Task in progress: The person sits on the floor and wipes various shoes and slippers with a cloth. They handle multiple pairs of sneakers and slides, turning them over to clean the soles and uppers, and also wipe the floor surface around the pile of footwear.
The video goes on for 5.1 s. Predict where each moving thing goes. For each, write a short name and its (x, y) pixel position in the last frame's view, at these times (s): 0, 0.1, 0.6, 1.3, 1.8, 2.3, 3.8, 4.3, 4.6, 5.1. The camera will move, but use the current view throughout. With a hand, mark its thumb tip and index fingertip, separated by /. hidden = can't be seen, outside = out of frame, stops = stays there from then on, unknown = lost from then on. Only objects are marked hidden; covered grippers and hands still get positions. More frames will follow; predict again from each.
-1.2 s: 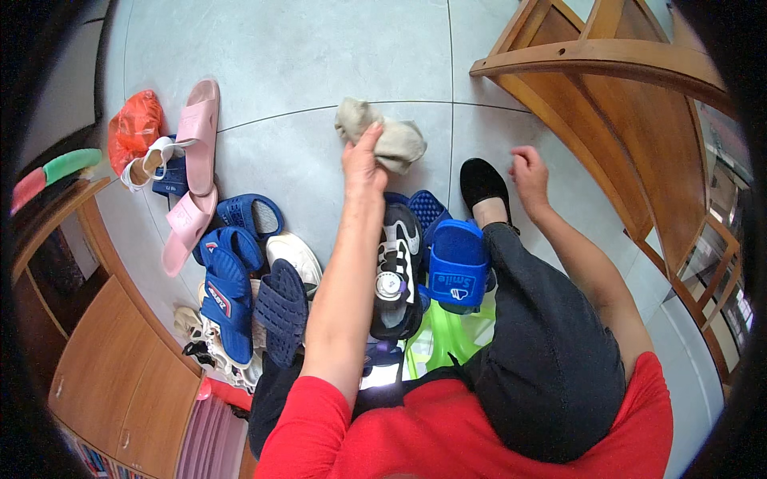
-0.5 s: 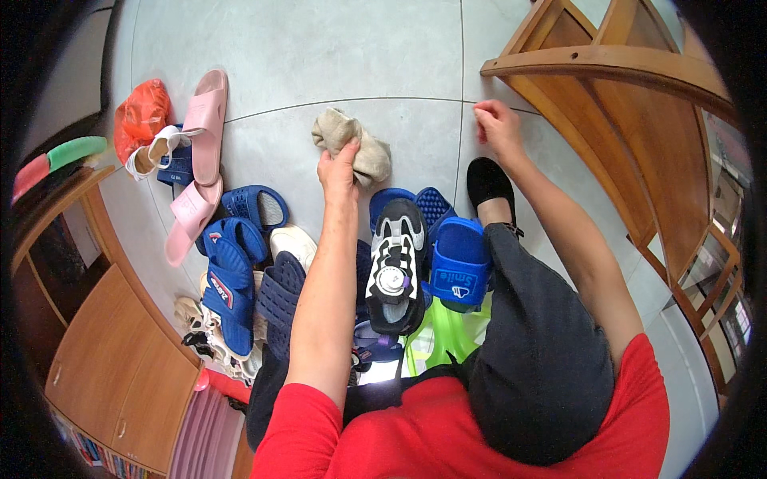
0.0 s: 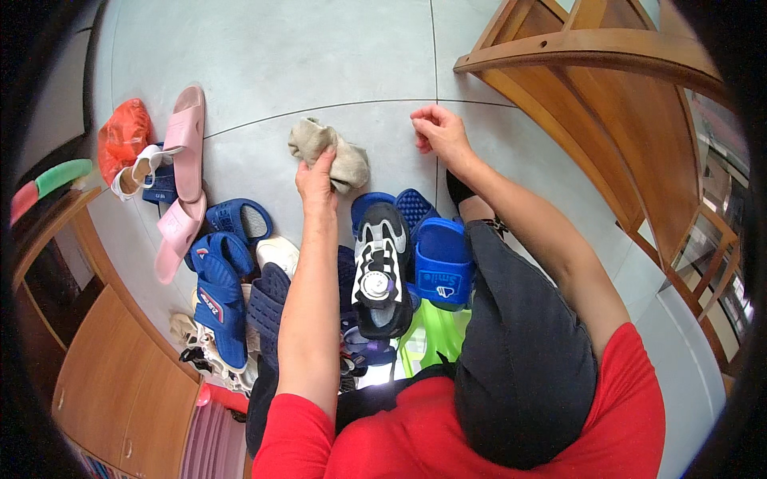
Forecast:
beige cleaning cloth: (328, 154) (331, 157) (388, 149) (546, 186) (458, 112) (493, 138) (382, 103) (393, 142) (409, 137) (307, 207)
left hand: (331, 147)/(319, 143) (331, 148)/(322, 143) (402, 157)/(390, 145) (410, 143)/(397, 127) (330, 150)/(316, 134) (328, 151)/(319, 136) (340, 150)/(329, 131) (346, 150)/(332, 132) (302, 204)/(291, 188) (322, 389)/(309, 357)
right hand: (416, 122)/(412, 119) (418, 133)/(415, 129) (391, 134)/(388, 118) (544, 168)/(547, 165) (449, 121)/(467, 100) (489, 132)/(496, 111) (389, 112)/(384, 89) (402, 151)/(395, 129) (419, 149)/(414, 129) unknown

